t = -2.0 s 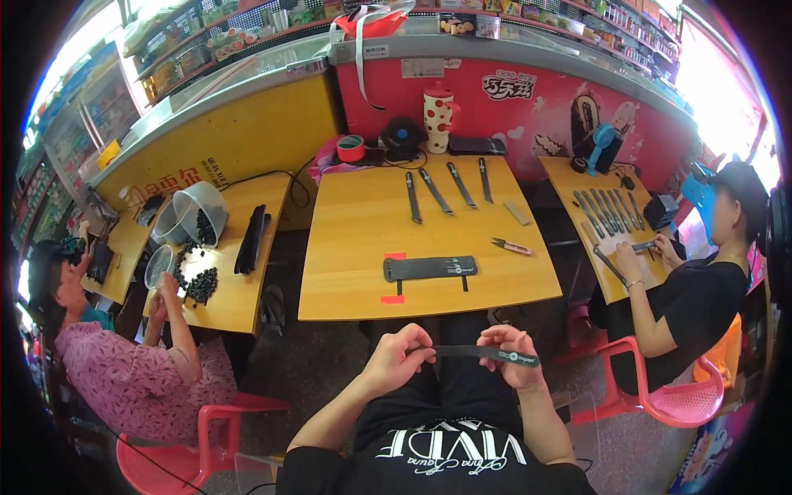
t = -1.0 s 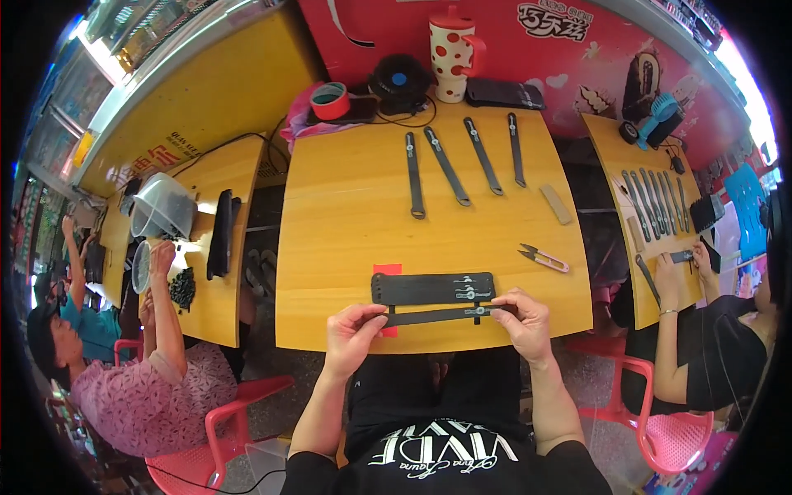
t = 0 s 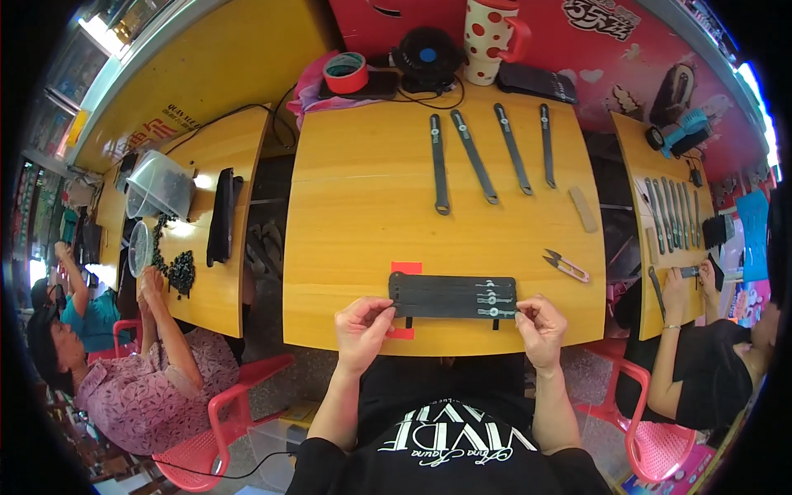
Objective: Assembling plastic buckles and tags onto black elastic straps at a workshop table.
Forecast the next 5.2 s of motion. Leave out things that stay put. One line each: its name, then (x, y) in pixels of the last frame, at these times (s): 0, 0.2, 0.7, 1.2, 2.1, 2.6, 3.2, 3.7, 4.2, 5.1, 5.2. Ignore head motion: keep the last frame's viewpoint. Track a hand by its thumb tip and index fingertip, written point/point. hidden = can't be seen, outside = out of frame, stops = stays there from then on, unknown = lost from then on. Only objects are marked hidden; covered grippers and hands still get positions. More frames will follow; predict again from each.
left hand: (391, 311)/(391, 306) (387, 309)/(385, 301) (387, 302)/(384, 296) (386, 301)/(385, 296) (387, 301)/(384, 297) (388, 302)/(386, 298) (393, 301)/(390, 301) (392, 301)/(387, 301) (393, 302)/(386, 303) (410, 297)/(403, 281) (425, 296)/(418, 275)
right hand: (518, 314)/(519, 308) (516, 310)/(518, 304) (513, 303)/(520, 296) (513, 302)/(521, 298) (514, 304)/(522, 299) (515, 304)/(521, 301) (519, 306)/(524, 303) (519, 306)/(524, 302) (520, 305)/(525, 303) (521, 291)/(528, 287) (523, 289)/(530, 285)

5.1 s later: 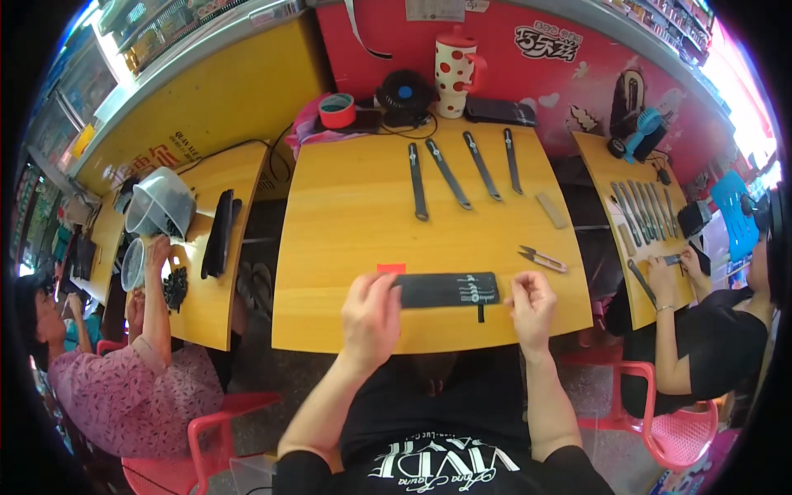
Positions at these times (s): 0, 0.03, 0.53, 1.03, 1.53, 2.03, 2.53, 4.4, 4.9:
black strap with white logo: (417, 181) (417, 181) (417, 181) (406, 168) (490, 366) (453, 333) (444, 307) stops
left hand: (399, 293)/(392, 276) (413, 289)/(405, 267) (436, 286)/(422, 244) (402, 194)/(387, 198) (442, 377)/(435, 369) (394, 335)/(399, 327) (384, 311)/(385, 302) (380, 312)/(373, 307) (379, 312)/(375, 307)
right hand: (507, 288)/(513, 283) (508, 284)/(514, 280) (483, 259)/(489, 234) (504, 248)/(508, 237) (481, 360)/(478, 352) (513, 331)/(511, 323) (504, 310)/(502, 310) (500, 308)/(508, 303) (501, 307)/(509, 303)

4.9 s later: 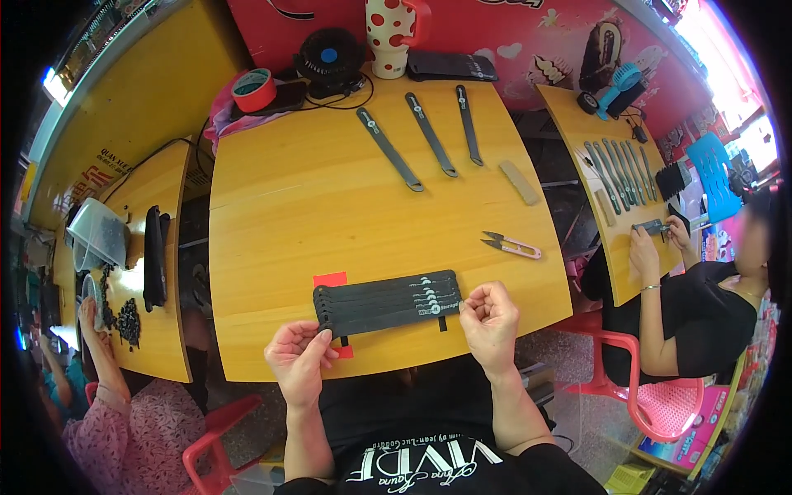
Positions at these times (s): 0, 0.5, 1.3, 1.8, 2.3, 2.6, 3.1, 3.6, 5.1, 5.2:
black strap with white logo: (394, 318) (389, 322) (379, 325) (379, 323) (377, 322) (377, 323) (384, 333) stops
black strap with white logo: (390, 150) (390, 150) (390, 150) (390, 150) (390, 150) (390, 150) (390, 150) (390, 150) (443, 380) (466, 387)
left hand: (325, 332)/(318, 327) (332, 328)/(326, 322) (329, 325)/(324, 323) (328, 324)/(323, 325) (327, 325)/(324, 328) (326, 324)/(321, 327) (305, 311)/(304, 306) (406, 298)/(384, 241) (414, 396)/(422, 389) (416, 403)/(422, 398)
right hand: (463, 304)/(472, 301) (472, 301)/(477, 300) (471, 300)/(476, 298) (471, 301)/(477, 298) (470, 302)/(477, 299) (469, 301)/(476, 300) (468, 296)/(476, 297) (463, 259)/(466, 256) (464, 393)/(471, 347) (469, 397)/(474, 355)

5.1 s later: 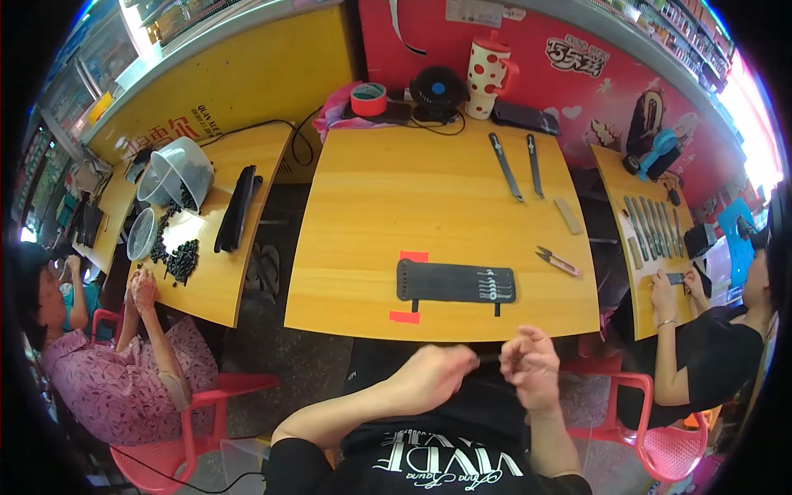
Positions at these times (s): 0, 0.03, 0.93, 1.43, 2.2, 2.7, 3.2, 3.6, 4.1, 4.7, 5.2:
black strap with white logo: (489, 360) (507, 370) (462, 314) stops
left hand: (469, 360)/(474, 358) (468, 369)/(472, 368) (404, 314)/(407, 308) (404, 305)/(399, 295) (396, 305)/(389, 298) (395, 304)/(388, 299) (394, 304)/(387, 299) (394, 305)/(387, 299) (395, 306)/(388, 302) (394, 305)/(387, 301) (402, 304)/(394, 302)
right hand: (509, 366)/(518, 331) (512, 371)/(520, 338) (521, 316)/(522, 307) (522, 313)/(525, 308) stops

